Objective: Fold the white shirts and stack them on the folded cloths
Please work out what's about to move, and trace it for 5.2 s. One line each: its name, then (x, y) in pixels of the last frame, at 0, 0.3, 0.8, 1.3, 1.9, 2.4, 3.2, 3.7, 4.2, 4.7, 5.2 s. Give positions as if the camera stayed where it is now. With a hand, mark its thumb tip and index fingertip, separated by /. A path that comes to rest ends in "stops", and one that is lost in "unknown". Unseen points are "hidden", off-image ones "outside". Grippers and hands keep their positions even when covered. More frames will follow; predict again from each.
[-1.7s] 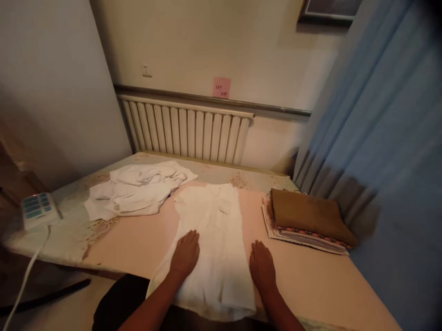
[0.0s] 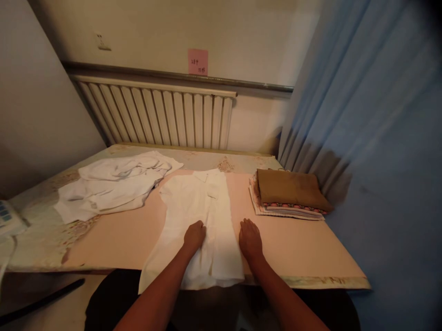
right hand: (244, 229)/(241, 223) (244, 229)/(241, 223) (244, 230)/(241, 223) (244, 230)/(241, 223) (244, 230)/(240, 223) (240, 223)/(235, 219) (212, 229)/(209, 230) stops

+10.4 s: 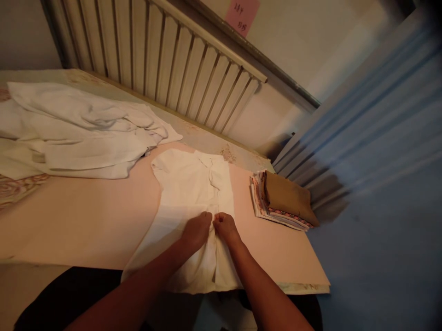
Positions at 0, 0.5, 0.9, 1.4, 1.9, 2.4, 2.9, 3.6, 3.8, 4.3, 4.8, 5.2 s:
right hand: (217, 223)/(215, 224) (216, 222)/(215, 224) (215, 224)/(214, 223) (217, 225)/(216, 225) (217, 226)/(216, 224) (217, 225)/(218, 225) (215, 224)/(216, 225) (216, 224)/(216, 223) (216, 224)/(215, 221) (215, 224)/(215, 221) (227, 239)/(224, 236) (239, 247)/(237, 242)

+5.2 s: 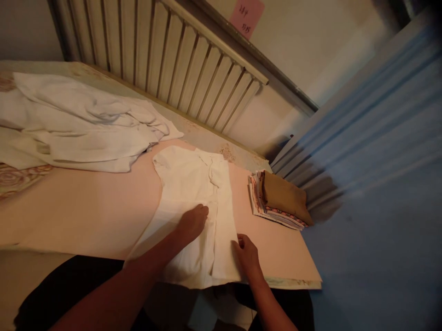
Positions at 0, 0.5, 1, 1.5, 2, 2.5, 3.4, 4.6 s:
left hand: (204, 215)/(205, 218) (203, 216)/(205, 219) (207, 221)/(209, 223) (210, 224)/(211, 223) (204, 218)/(208, 221) stops
right hand: (236, 243)/(235, 238) (239, 241)/(237, 234) (212, 230)/(215, 226) (213, 236)/(215, 232) (213, 237)/(214, 233) (217, 243)/(213, 238) (211, 245)/(211, 235) (212, 242)/(205, 233)

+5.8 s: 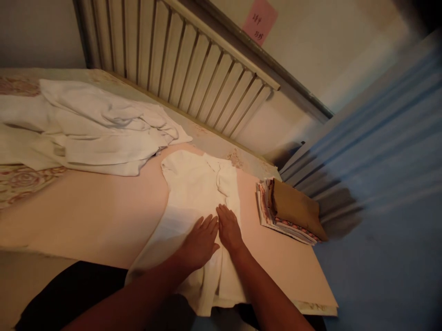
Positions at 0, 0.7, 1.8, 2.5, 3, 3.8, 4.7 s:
left hand: (219, 244)/(220, 225) (218, 242)/(220, 225) (217, 239)/(220, 225) (217, 230)/(221, 218) (220, 224)/(221, 216) (219, 226)/(222, 217) (208, 245)/(215, 232)
right hand: (221, 221)/(216, 209) (222, 221)/(216, 209) (222, 221)/(217, 209) (222, 221)/(216, 210) (222, 223)/(217, 209) (221, 221)/(215, 211) (241, 243)/(238, 232)

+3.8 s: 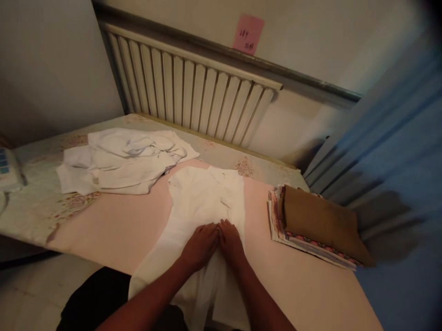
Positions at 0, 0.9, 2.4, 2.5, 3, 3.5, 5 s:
white short-sleeved shirt: (205, 237) (202, 239) (202, 249) (202, 249) (199, 248) (208, 250) (208, 218)
left hand: (217, 240)/(221, 231) (205, 260)/(213, 246) (135, 288)/(146, 266) (136, 292)/(146, 267) (137, 292)/(145, 276) (169, 294)/(175, 279) unknown
right hand: (222, 234)/(217, 224) (243, 260)/(240, 246) (254, 310)/(248, 282) (257, 311)/(251, 285) (242, 263)/(240, 248) (241, 263)/(238, 249) (170, 202)/(176, 191)

